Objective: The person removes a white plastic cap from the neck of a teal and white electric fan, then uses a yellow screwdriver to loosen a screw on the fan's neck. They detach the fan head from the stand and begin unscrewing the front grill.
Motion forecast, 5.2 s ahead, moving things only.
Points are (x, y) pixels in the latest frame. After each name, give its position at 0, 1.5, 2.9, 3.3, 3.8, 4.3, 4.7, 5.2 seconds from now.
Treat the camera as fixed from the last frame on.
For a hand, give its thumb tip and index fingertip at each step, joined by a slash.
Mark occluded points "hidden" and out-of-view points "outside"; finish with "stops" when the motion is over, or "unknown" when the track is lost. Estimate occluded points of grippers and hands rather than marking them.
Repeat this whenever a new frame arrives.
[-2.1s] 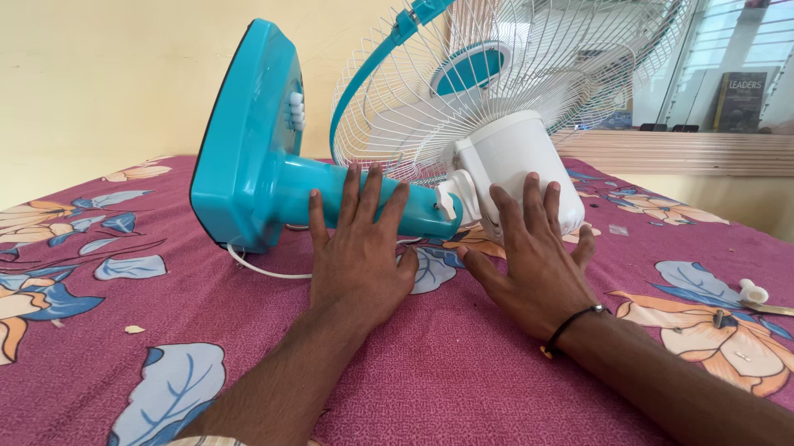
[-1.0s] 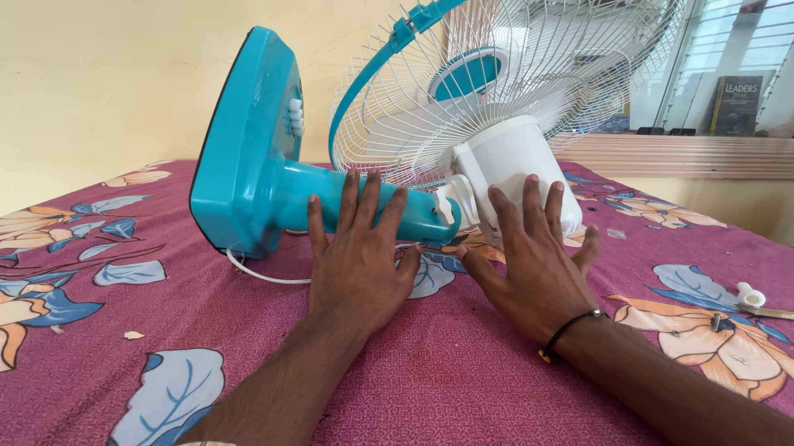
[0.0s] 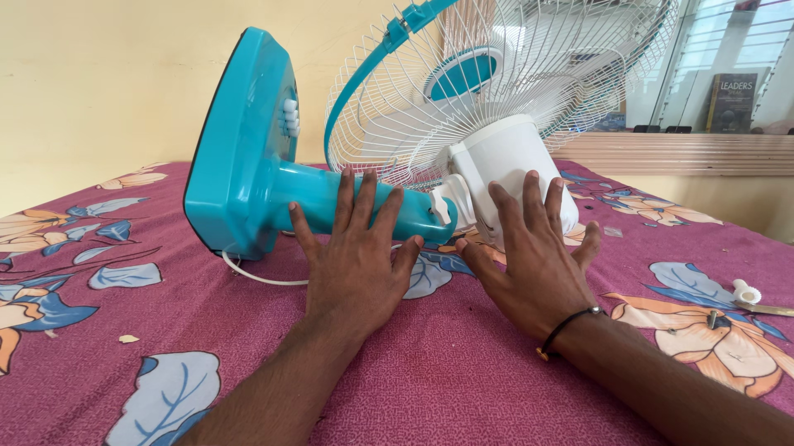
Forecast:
left hand: (417, 238)/(396, 187) (342, 201)/(338, 209) (352, 214)/(333, 191) (353, 211)/(334, 196) (357, 216)/(336, 200) (356, 216)/(333, 200) (352, 218)/(330, 208) (350, 219)/(328, 209)
right hand: (461, 245)/(494, 184) (427, 196)/(434, 191) (443, 208)/(426, 201) (478, 168)/(488, 172) (425, 206)/(433, 200) (449, 221)/(427, 226) (447, 188)/(460, 163) (451, 204)/(424, 215)

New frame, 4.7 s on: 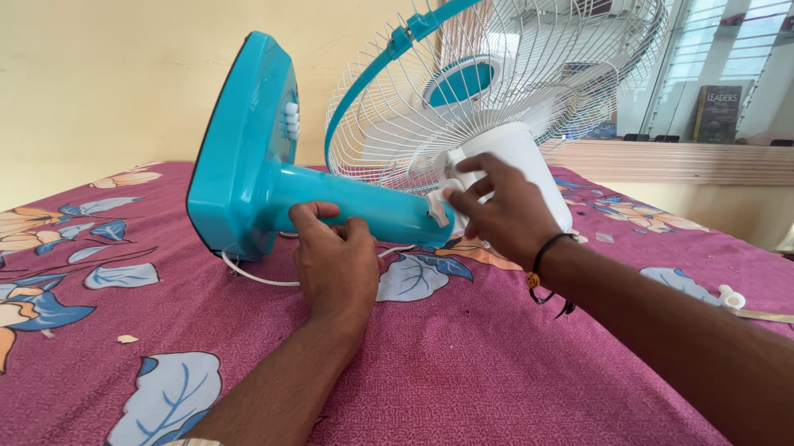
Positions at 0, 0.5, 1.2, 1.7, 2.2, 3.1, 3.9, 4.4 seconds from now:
white plastic wing cap with bolt: (437, 208) (437, 207) (438, 205) (432, 216) (439, 212) (440, 181) (522, 229) (500, 255)
left hand: (356, 224)/(333, 213) (353, 224)/(332, 214) (344, 220)/(333, 217) (374, 210)/(368, 205) (369, 214)/(363, 210) (375, 219)/(369, 218) (483, 221)/(475, 207) (475, 230)/(473, 253)
right hand: (450, 195)/(463, 170) (454, 211)/(427, 221) (432, 217)/(437, 195) (454, 218)/(421, 216) (475, 201)/(460, 218) (442, 183)/(439, 183) (535, 223)/(527, 230) (508, 279)/(505, 227)

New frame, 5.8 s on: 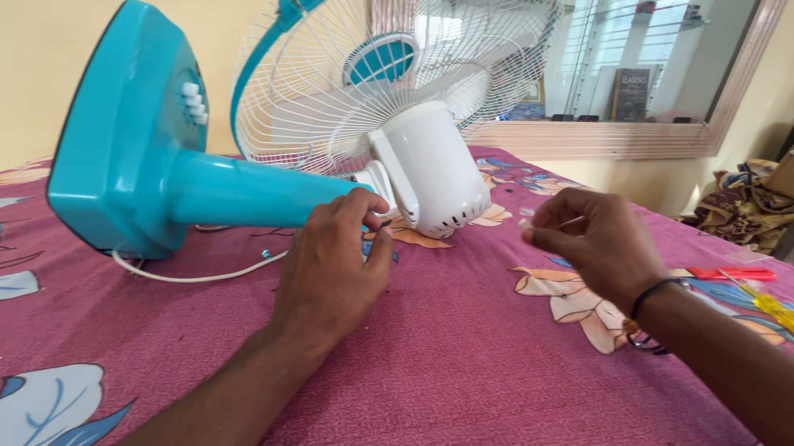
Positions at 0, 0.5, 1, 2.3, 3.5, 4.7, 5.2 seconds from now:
white plastic wing cap with bolt: (527, 221) (524, 252) (528, 258) stops
yellow screwdriver: (769, 306) (769, 306) (769, 306) (585, 230) (413, 196) (416, 209) (405, 210)
left hand: (385, 235)/(379, 213) (450, 228)/(452, 175) (484, 231)/(480, 196) (398, 191)/(395, 178) (348, 237)/(342, 177) (346, 233)/(343, 185) (345, 225)/(342, 185)
right hand: (527, 236)/(539, 234) (515, 258)/(528, 242) (559, 244)/(562, 239) (566, 224)/(566, 234) (428, 204)/(422, 218) (424, 224)/(420, 220) (419, 214)/(415, 233)

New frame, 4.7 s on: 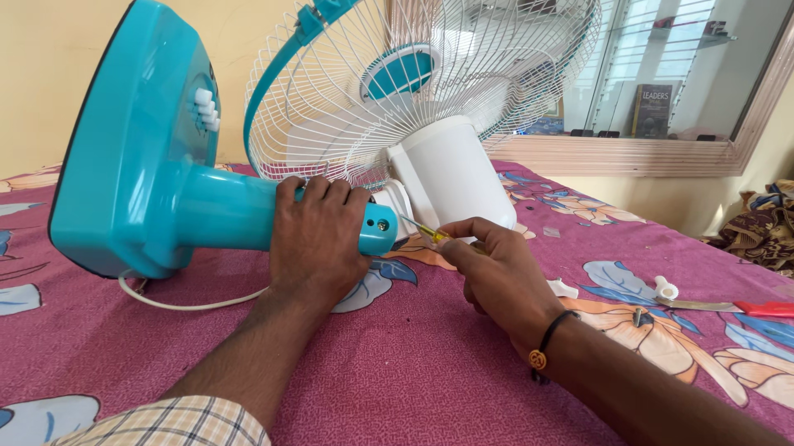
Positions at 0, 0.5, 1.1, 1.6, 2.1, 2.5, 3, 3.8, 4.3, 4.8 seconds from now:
yellow screwdriver: (440, 237) (430, 238) (424, 240) (425, 237) (422, 240) (423, 234) (413, 233) (429, 234) (440, 235) (437, 250)
left hand: (360, 252)/(357, 203) (359, 245)/(357, 203) (364, 248)/(357, 200) (360, 244)/(356, 203) (359, 243)/(355, 202) (358, 244)/(356, 201) (365, 247)/(359, 202) (364, 260)/(358, 210) (371, 259)/(364, 185) (297, 221)/(304, 242)
right hand: (443, 247)/(438, 242) (438, 236)/(433, 256) (430, 241)/(425, 256) (426, 232)/(429, 238) (425, 238)/(428, 246) (419, 234)/(426, 239) (415, 221)/(417, 249) (416, 241)/(410, 234) (437, 251)/(426, 234) (449, 242)/(444, 273)

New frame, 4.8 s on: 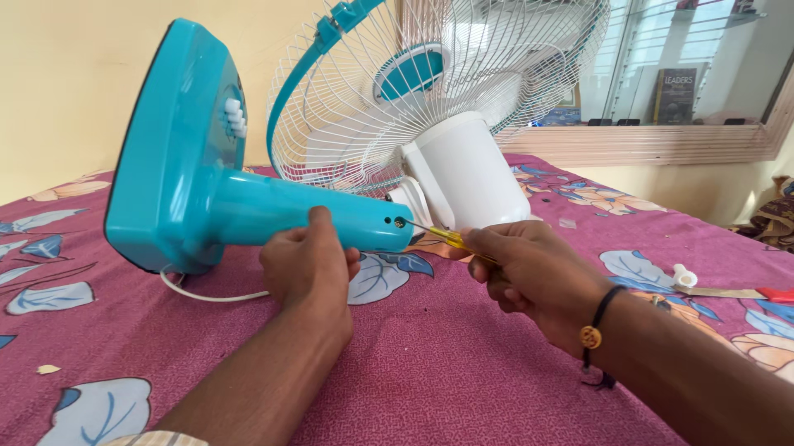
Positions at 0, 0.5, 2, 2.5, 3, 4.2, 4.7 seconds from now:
yellow screwdriver: (455, 238) (446, 236) (463, 213) (463, 231) (451, 238) (475, 199) (460, 222)
left hand: (321, 216)/(328, 236) (340, 206)/(341, 229) (342, 197)/(342, 224) (338, 197)/(342, 223) (335, 196)/(340, 226) stops
right hand: (466, 233)/(463, 263) (455, 231)/(450, 261) (466, 227)/(446, 201) (476, 222)/(470, 237) (461, 230)/(460, 250) (477, 222)/(475, 196) (469, 207)/(467, 237)

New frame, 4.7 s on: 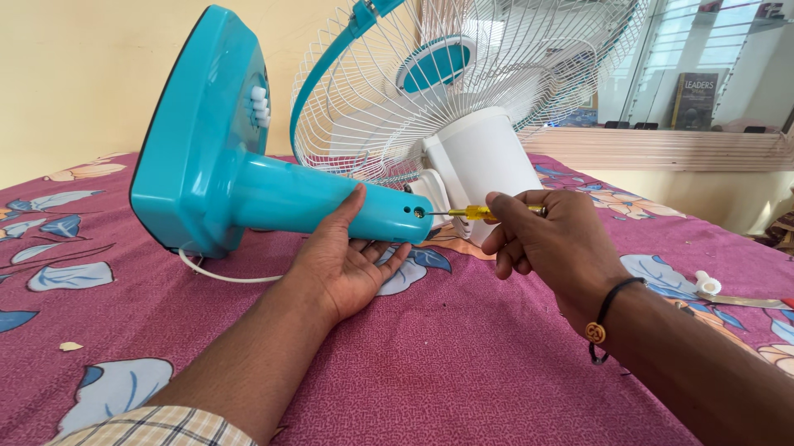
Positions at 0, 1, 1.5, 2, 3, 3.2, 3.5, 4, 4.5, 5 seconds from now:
teal and white electric fan: (387, 134) (390, 131) (390, 132) (388, 131) (393, 129) (393, 127) (390, 129) (398, 128) stops
yellow screwdriver: (484, 213) (465, 213) (505, 186) (489, 208) (483, 205) (480, 201) (477, 204) (484, 200) (477, 197) (485, 194)
left hand: (359, 187)/(356, 216) (365, 183)/(366, 215) (370, 188)/(373, 222) (385, 192)/(393, 222) (393, 195)/(398, 214) (387, 184)/(388, 222) (387, 188)/(386, 220) (392, 191)/(400, 209) stops
right hand: (494, 199)/(490, 230) (467, 224)/(457, 208) (512, 193)/(508, 185) (504, 204)/(495, 221) (487, 204)/(486, 215) (483, 206)/(484, 209) (480, 206)/(484, 201) (491, 181)/(491, 212) (482, 189)/(492, 190) (495, 195)/(493, 182)

